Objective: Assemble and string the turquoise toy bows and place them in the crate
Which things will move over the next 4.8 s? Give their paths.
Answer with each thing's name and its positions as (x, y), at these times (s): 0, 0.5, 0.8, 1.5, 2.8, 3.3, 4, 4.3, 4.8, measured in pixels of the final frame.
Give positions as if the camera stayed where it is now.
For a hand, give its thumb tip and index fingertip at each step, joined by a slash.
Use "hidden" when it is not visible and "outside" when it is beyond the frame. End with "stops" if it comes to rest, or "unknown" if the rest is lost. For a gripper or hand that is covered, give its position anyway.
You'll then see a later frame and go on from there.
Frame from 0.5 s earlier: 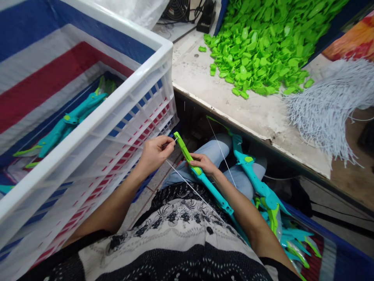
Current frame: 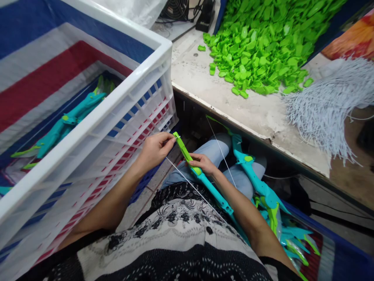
turquoise toy bow with green tips: (224, 205) (224, 206) (209, 193) (203, 187) (225, 206) (231, 205) (232, 191) (227, 201) (232, 214)
turquoise toy bow with green tips: (247, 162) (247, 162) (247, 162) (247, 162) (247, 162) (247, 162) (253, 161) (248, 171) (253, 172)
white bowstring: (192, 186) (199, 188) (200, 191) (211, 198) (211, 194) (213, 188) (251, 178) (242, 188) (249, 192)
left hand: (176, 141)/(176, 140) (181, 140)/(180, 135) (181, 140)/(182, 138) (179, 127)/(180, 129) (187, 133)/(186, 135) (173, 145)/(176, 136) (212, 178)/(220, 169) (211, 184)/(215, 178) (213, 194)/(212, 189)
right hand: (189, 163)/(184, 155) (188, 144)/(185, 137) (181, 136)/(182, 140) (176, 142)/(174, 142) (190, 131)/(186, 134) (215, 146)/(214, 145) (255, 170)/(253, 158) (254, 184)/(250, 170) (262, 188)/(256, 173)

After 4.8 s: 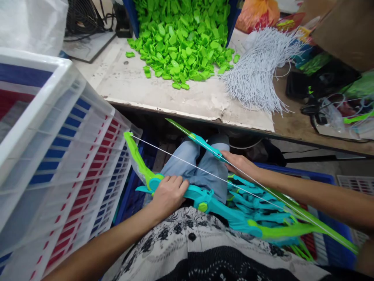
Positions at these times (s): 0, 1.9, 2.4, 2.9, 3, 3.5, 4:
turquoise toy bow with green tips: (203, 202) outside (56, 189) (84, 189) (72, 188) (91, 185) (91, 185)
turquoise toy bow with green tips: (217, 154) outside (7, 191) (46, 183) (35, 189) (30, 189) (46, 183)
white bowstring: (213, 175) hidden outside (31, 183) (19, 180) hidden hidden
left hand: (186, 191)/(184, 186) outside (17, 211)/(12, 209) (46, 204)/(40, 201) (37, 203)/(32, 198) (34, 191)/(26, 184) (51, 185)/(41, 179)
right hand: (229, 165)/(220, 153) (74, 113)/(33, 99) (2, 150)/outside outside (1, 149)/outside outside (2, 147)/outside

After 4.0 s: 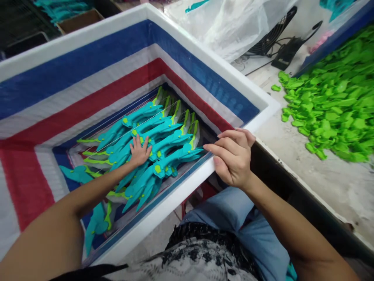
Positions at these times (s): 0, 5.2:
right hand: (216, 156)/(201, 148) (282, 257)/(276, 245)

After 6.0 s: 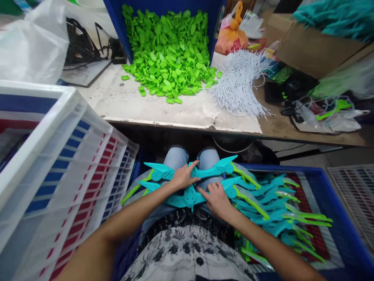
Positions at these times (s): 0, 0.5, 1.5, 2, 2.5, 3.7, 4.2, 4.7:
turquoise toy bow with green tips: (193, 173) (189, 162) (192, 163) (192, 163) (193, 163) (193, 160) (195, 161) (196, 162)
small green plastic cap: hidden hidden hidden (203, 118) (203, 119) (195, 161) stops
right hand: (207, 202)/(198, 188) (180, 87)/(185, 79) (183, 116)/(184, 118) (210, 116)/(209, 117) (204, 121)/(199, 120) (194, 164)/(192, 149) (191, 108)/(194, 107) (208, 118)/(208, 117)

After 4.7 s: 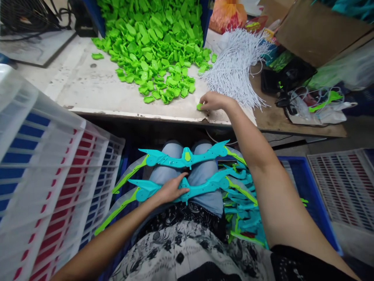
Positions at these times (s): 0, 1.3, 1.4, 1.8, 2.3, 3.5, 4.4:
small green plastic cap: (200, 107) (189, 116) (188, 149) (188, 185) (187, 185) hidden hidden
small green plastic cap: hidden hidden hidden hidden hidden (199, 107) (191, 192)
left hand: (188, 190)/(188, 175) (189, 179)/(189, 177) (189, 179)/(189, 179) (191, 177)/(189, 180) (191, 181)/(190, 178) (194, 189)/(187, 188) (193, 185)/(189, 186)
right hand: (201, 110)/(201, 109) (187, 121)/(186, 117) (188, 154)/(186, 148) (190, 192)/(186, 187) (187, 188)/(184, 172) (200, 103)/(200, 103) (190, 195)/(189, 184)

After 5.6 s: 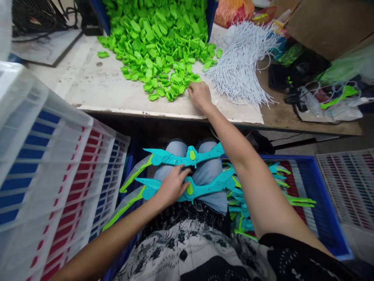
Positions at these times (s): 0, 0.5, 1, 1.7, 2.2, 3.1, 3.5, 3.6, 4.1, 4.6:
turquoise toy bow with green tips: (192, 157) (195, 149) (194, 155) (195, 155) (194, 154) (193, 158) (187, 156) (187, 155) (192, 157) (192, 157)
small green plastic cap: hidden (206, 108) (202, 115) (195, 155) (196, 159) hidden hidden hidden hidden hidden
left hand: (188, 183)/(191, 169) (195, 154)/(191, 147) (196, 148)/(190, 156) (196, 146)/(192, 154) (198, 156)/(190, 155) (188, 164)/(193, 155) (183, 164)/(188, 154) (184, 164)/(188, 153) (233, 178)/(232, 169) (246, 175)/(245, 175)
right hand: (187, 86)/(189, 91) (210, 104)/(211, 107) (205, 118)/(200, 113) (195, 161)/(194, 157) (195, 160)/(196, 145) (199, 160)/(197, 153) (257, 103)/(258, 109) (257, 108)/(259, 112) (270, 183)/(268, 184) (264, 178)/(260, 178)

